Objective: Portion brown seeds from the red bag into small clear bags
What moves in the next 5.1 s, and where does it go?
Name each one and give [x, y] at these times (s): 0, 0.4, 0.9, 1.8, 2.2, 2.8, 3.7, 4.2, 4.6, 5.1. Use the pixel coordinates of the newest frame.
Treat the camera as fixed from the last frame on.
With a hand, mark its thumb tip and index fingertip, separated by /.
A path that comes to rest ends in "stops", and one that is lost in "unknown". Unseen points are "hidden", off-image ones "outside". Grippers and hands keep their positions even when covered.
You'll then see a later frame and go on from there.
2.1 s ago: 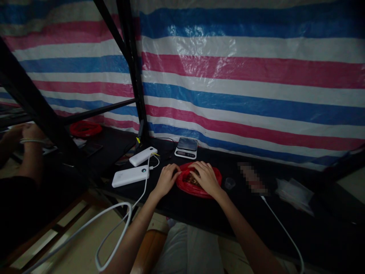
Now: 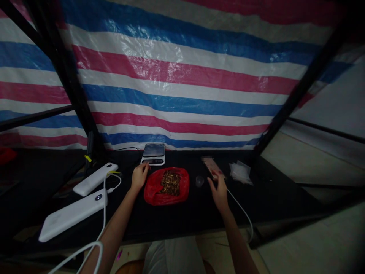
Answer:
small clear zip bag: hidden [238, 170] [209, 166] [150, 158] [151, 159] [155, 163] [162, 160] [159, 167] stops
left hand: [149, 164]/[151, 171] [150, 164]/[152, 171] [148, 164]/[151, 167] [156, 167]/[156, 165] [155, 167]/[155, 167] [158, 171]/[159, 171] [157, 170]/[155, 172] [158, 174]/[160, 163] [162, 176]/[160, 162] [162, 173]/[159, 162]
right hand: [212, 179]/[213, 170] [245, 178]/[243, 177] unknown

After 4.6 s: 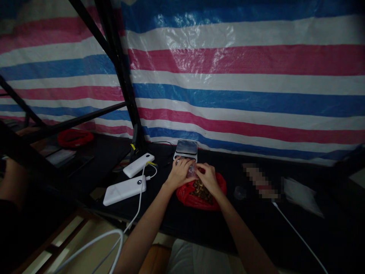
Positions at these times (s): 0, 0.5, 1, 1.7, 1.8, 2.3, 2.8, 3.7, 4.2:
red plastic bag of brown seeds: [201, 193] [201, 193] [201, 193] [201, 191] [201, 190] [199, 191] [197, 191] [195, 190] [199, 184]
small clear plastic scoop cup: [240, 193] [240, 193] [240, 193] [234, 188] [231, 185] [212, 177] [203, 179] [203, 183] [212, 178]
small clear zip bag: [192, 170] [192, 168] [177, 163] [169, 169] [169, 169] [169, 169] [169, 169] [169, 169] [175, 167]
left hand: [196, 176]/[195, 161] [197, 173]/[193, 161] [182, 166]/[177, 155] [196, 175]/[195, 172] [195, 175]/[195, 173] [195, 170]/[196, 171] [191, 167]/[191, 170] [183, 162]/[184, 160] [179, 169]/[174, 161]
right hand: [197, 169]/[194, 166] [199, 165]/[197, 162] [250, 198]/[257, 184] [236, 192]/[237, 186] [234, 190]/[236, 184] [215, 180]/[209, 172] [209, 183]/[200, 180] [203, 186]/[201, 178] [214, 181]/[213, 172]

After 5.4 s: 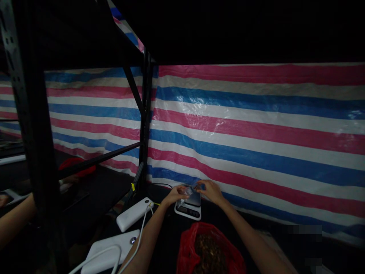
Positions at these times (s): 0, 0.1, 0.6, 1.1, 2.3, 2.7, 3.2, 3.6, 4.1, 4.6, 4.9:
red plastic bag of brown seeds: [209, 251] [209, 251] [209, 251] [209, 251] [209, 251] [209, 251] [209, 251] [209, 251] [209, 251] [209, 251] [212, 262]
small clear plastic scoop cup: [197, 187] [198, 187] [199, 187] [208, 198] [196, 179] [193, 191] [189, 197] [191, 185] [207, 188] [217, 238] [210, 236]
small clear zip bag: [185, 195] [187, 194] [191, 199] [191, 194] [191, 183] [176, 191] [177, 192] [180, 194] [194, 191] [192, 197] [192, 197]
left hand: [189, 197]/[188, 190] [190, 196]/[190, 189] [192, 194]/[186, 187] [202, 209]/[195, 192] [194, 186]/[191, 175] [181, 185]/[180, 177] [181, 190]/[180, 182] [186, 193]/[185, 185] [193, 192]/[192, 182] [197, 209]/[196, 202] [198, 269]/[181, 236]
right hand: [198, 190]/[197, 183] [198, 190]/[196, 184] [199, 191]/[196, 185] [207, 200]/[206, 193] [198, 181]/[195, 176] [193, 195]/[191, 192] [184, 200]/[184, 199] [186, 186]/[186, 186] [204, 195]/[203, 185] [221, 246]/[216, 235] [215, 236]/[206, 234]

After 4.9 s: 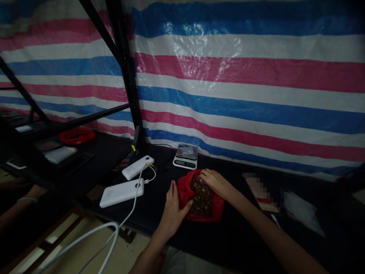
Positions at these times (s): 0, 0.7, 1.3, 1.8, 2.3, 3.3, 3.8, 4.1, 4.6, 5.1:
small clear plastic scoop cup: [201, 180] [197, 192] [203, 187] [205, 172] [200, 147] [192, 141] [205, 159] [204, 185] [195, 184] [192, 194]
left hand: [189, 201]/[177, 181] [179, 178]/[186, 181] [174, 163]/[172, 156] [192, 158]/[192, 145] [194, 149]/[194, 145] [193, 149]/[191, 144] [191, 153]/[191, 144] [186, 160]/[184, 162] [179, 181]/[182, 186] [178, 180]/[181, 187]
right hand: [206, 180]/[199, 179] [198, 195]/[192, 189] [205, 191]/[200, 181] [207, 178]/[204, 168] [201, 149]/[199, 144] [193, 141]/[192, 141] [209, 161]/[204, 156] [207, 188]/[203, 183] [198, 187]/[193, 184] [194, 199]/[188, 192]

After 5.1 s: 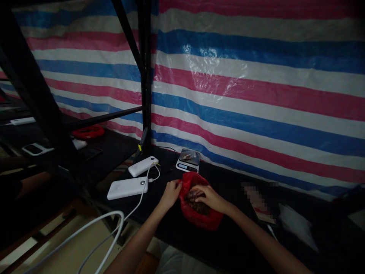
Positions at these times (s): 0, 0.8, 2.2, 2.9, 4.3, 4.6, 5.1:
small clear plastic scoop cup: [194, 196] [204, 156] [203, 186] [192, 189] [204, 158] [203, 152] [200, 146]
left hand: [182, 181]/[183, 188] [195, 159]/[195, 152] [191, 162]/[189, 157] [179, 179]/[182, 181] unknown
right hand: [196, 200]/[190, 193] [206, 158]/[205, 153] [206, 188]/[202, 183] [195, 189]/[191, 188] [205, 160]/[203, 155] [204, 154]/[202, 149] [204, 145]/[199, 142]

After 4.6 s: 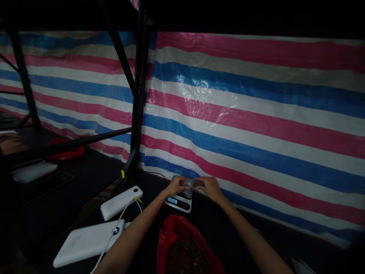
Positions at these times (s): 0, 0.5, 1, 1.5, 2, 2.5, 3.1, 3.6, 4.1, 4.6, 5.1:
red plastic bag of brown seeds: [187, 250] [187, 250] [187, 250] [187, 250] outside outside stops
small clear plastic scoop cup: [197, 183] [193, 176] [202, 233] [197, 248] [193, 268] [198, 259] [213, 225] [214, 222] stops
small clear zip bag: [186, 186] [186, 185] [186, 189] [182, 192] [182, 192] [182, 192] [187, 190] [184, 192] [207, 232] [202, 229] [204, 236]
left hand: [189, 188]/[189, 183] [190, 181]/[189, 178] [184, 192]/[183, 179] [163, 254]/[150, 269] outside [163, 267]/outside [187, 196]/[185, 185] [188, 194]/[189, 191] [204, 221]/[202, 224] [200, 213]/[202, 217] [204, 222]/[205, 223]
right hand: [198, 185]/[196, 179] [198, 175]/[193, 172] [204, 238]/[196, 223] [200, 255]/[193, 248] [194, 272]/[189, 264] [200, 267]/[193, 258] [214, 232]/[212, 221] [211, 224]/[215, 210] [217, 224]/[212, 223] [213, 223]/[210, 225] [210, 226]/[208, 226]

